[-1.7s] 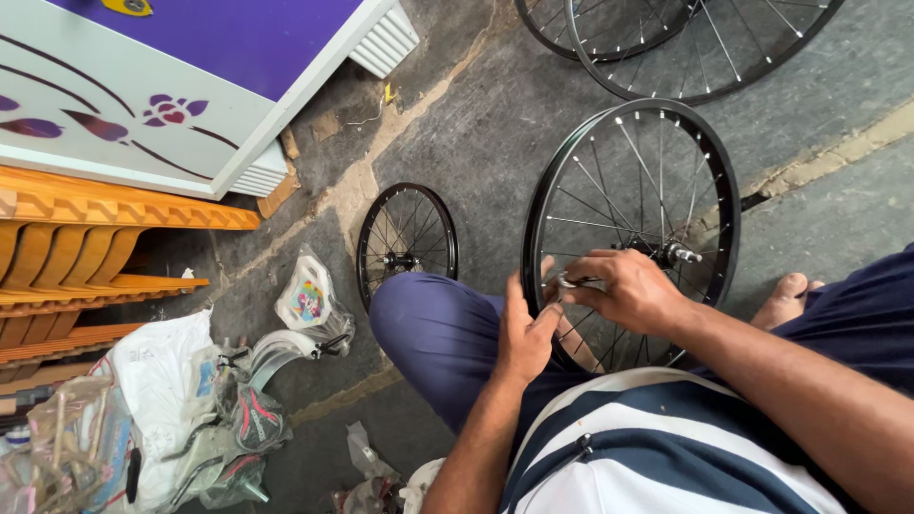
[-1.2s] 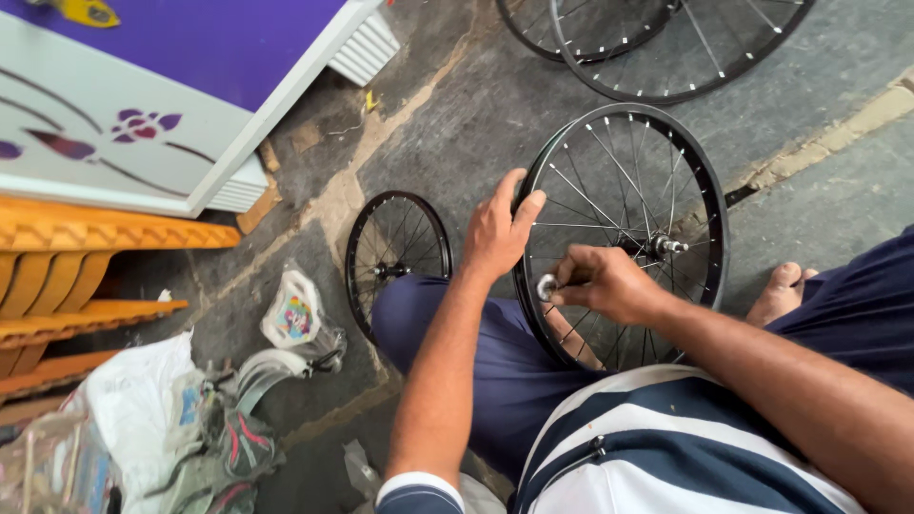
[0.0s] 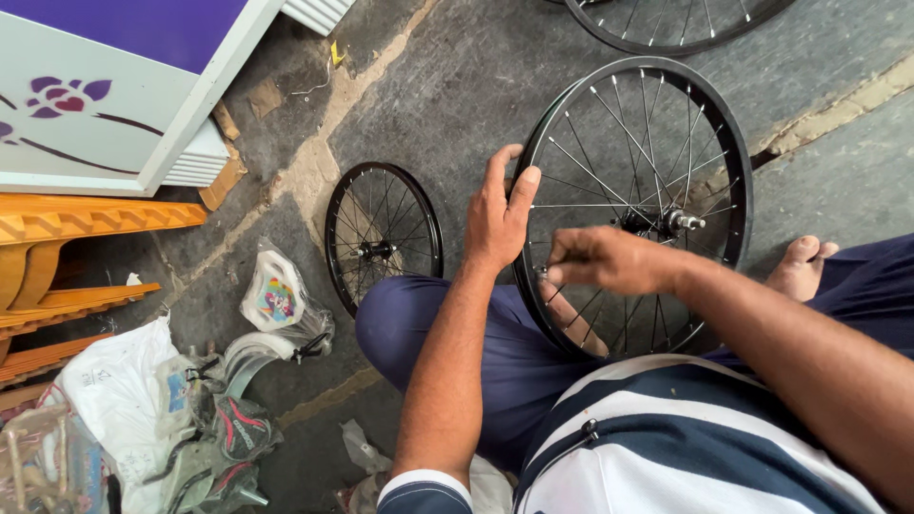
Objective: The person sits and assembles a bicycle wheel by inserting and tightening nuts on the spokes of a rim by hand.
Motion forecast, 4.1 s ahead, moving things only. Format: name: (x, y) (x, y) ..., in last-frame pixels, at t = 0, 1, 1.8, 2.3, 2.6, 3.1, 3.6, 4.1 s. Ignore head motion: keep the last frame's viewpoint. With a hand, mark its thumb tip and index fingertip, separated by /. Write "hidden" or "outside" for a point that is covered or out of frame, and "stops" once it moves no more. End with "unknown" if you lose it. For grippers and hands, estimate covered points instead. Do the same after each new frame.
right hand: (553, 280)/(557, 277) (545, 278)/(552, 251) (554, 290)/(561, 276) (548, 293)/(542, 260) (563, 303)/(558, 274) (556, 293)/(556, 268) (554, 292)/(549, 266) (557, 287)/(534, 261)

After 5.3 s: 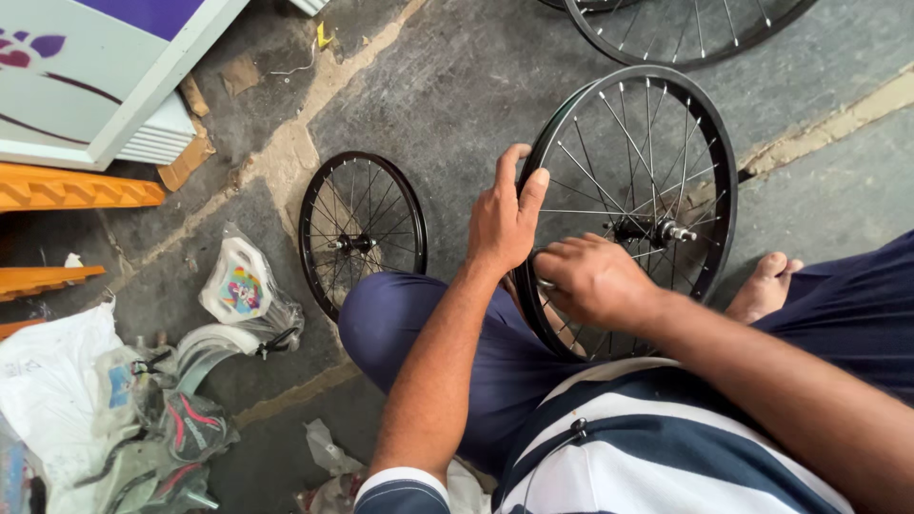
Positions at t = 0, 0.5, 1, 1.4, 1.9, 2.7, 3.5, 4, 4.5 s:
round metal spoke wrench: (546, 283) (544, 279) (544, 278) (548, 278) (575, 249) (535, 278) stops
left hand: (543, 171)/(527, 148) (541, 172)/(523, 147) (537, 172)/(522, 147) (544, 177)/(528, 151) (537, 223)/(512, 203) (522, 188)/(507, 165) (523, 184)/(512, 169) stops
right hand: (550, 292)/(556, 278) (540, 288)/(551, 270) (543, 296)/(536, 263) (541, 280)/(546, 271) (576, 264)/(580, 245) (543, 279)/(540, 266) (539, 296)/(531, 265) (540, 290)/(528, 269) (541, 283)/(537, 273)

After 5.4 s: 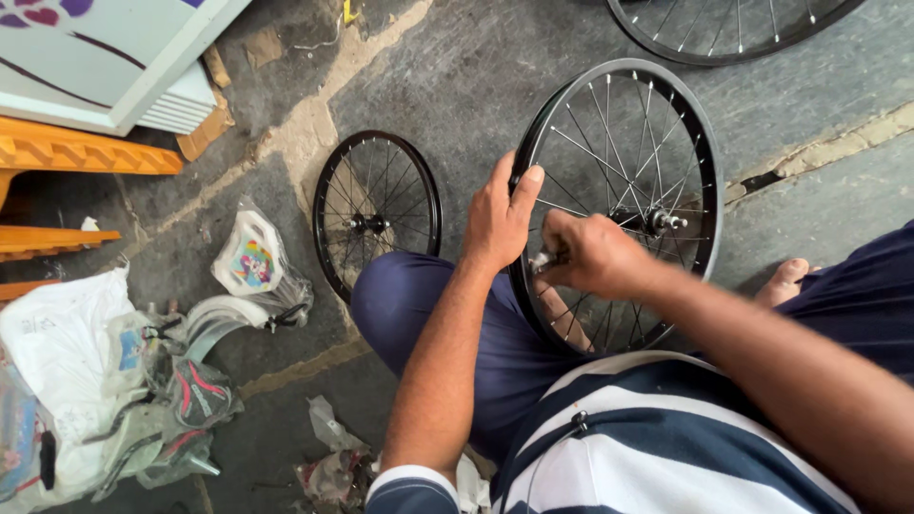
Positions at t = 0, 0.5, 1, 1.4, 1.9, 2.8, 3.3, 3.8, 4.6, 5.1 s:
round metal spoke wrench: (543, 261) (543, 265) (543, 268) (544, 265) (544, 263) (576, 202) (540, 251) stops
left hand: (539, 170)/(522, 149) (543, 171)/(526, 149) (542, 170)/(527, 150) (543, 170)/(525, 149) (544, 170)/(531, 149) (533, 248)/(502, 218) (533, 174)/(505, 152) (545, 168)/(521, 140) stops
right hand: (542, 279)/(559, 249) (542, 268)/(546, 261) (543, 285)/(542, 259) (551, 294)/(551, 262) (548, 281)/(526, 257) (574, 220)/(580, 199) (539, 263)/(547, 239) (541, 268)/(539, 234) (543, 281)/(537, 241) (543, 254)/(542, 246)

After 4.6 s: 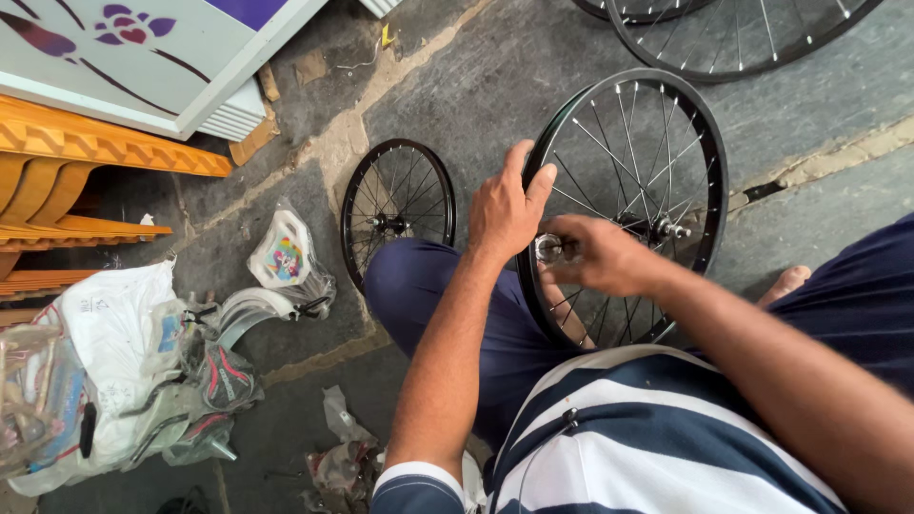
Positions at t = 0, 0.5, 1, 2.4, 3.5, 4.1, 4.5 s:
round metal spoke wrench: (548, 248) (545, 245) (549, 246) (560, 271) (549, 270) (540, 269) (548, 272)
left hand: (552, 166)/(530, 140) (552, 168)/(531, 142) (556, 168)/(533, 142) (548, 189)/(536, 158) (537, 210)/(524, 183) stops
right hand: (549, 278)/(545, 239) (549, 249)/(549, 242) (555, 261)/(562, 249) (564, 287)/(561, 269) (548, 280)/(549, 257) (548, 271)/(538, 261) (542, 285)/(552, 260)

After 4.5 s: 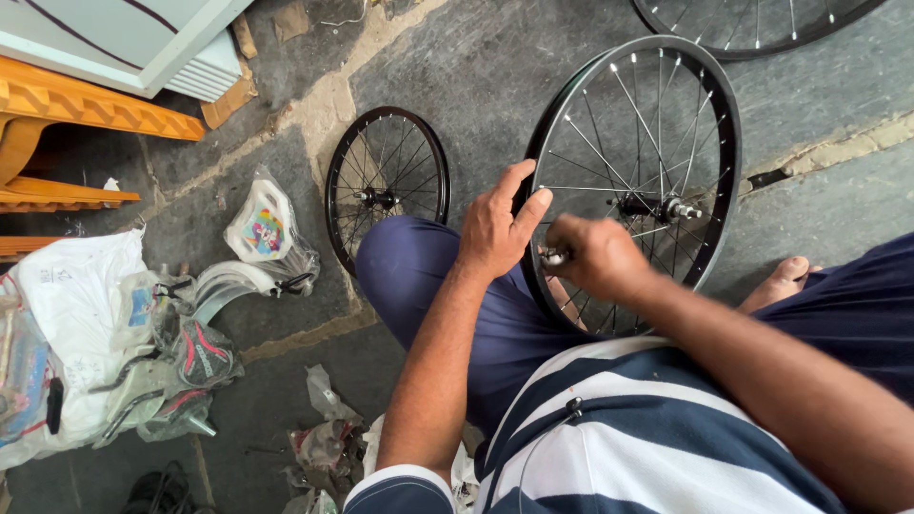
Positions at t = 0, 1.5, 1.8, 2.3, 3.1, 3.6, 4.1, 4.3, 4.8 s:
left hand: (547, 192)/(532, 161) (538, 190)/(525, 161) (543, 193)/(528, 163) (541, 191)/(528, 162) (576, 90)/(554, 63) (538, 175)/(525, 143) stops
right hand: (546, 269)/(557, 243) (549, 276)/(562, 245) (550, 262)/(536, 242) (548, 272)/(562, 250) (545, 257)/(545, 251) (545, 262)/(543, 248) (549, 283)/(541, 234) (551, 271)/(558, 247) (544, 277)/(541, 239)

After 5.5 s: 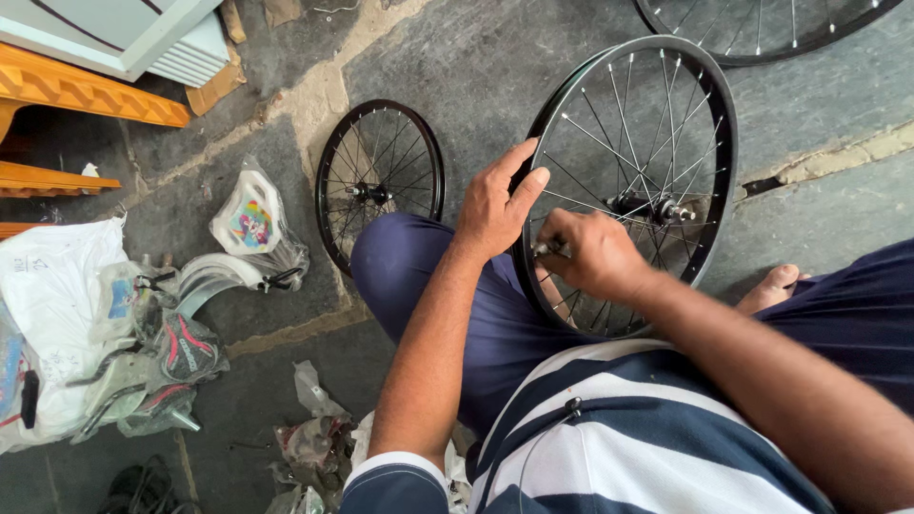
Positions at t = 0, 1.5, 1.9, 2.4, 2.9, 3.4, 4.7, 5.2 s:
right hand: (539, 261)/(548, 238) (550, 275)/(552, 248) (553, 273)/(565, 253) (548, 268)/(553, 246) (551, 275)/(541, 254) (550, 254)/(538, 224) (556, 262)/(546, 254) (555, 277)/(539, 249)

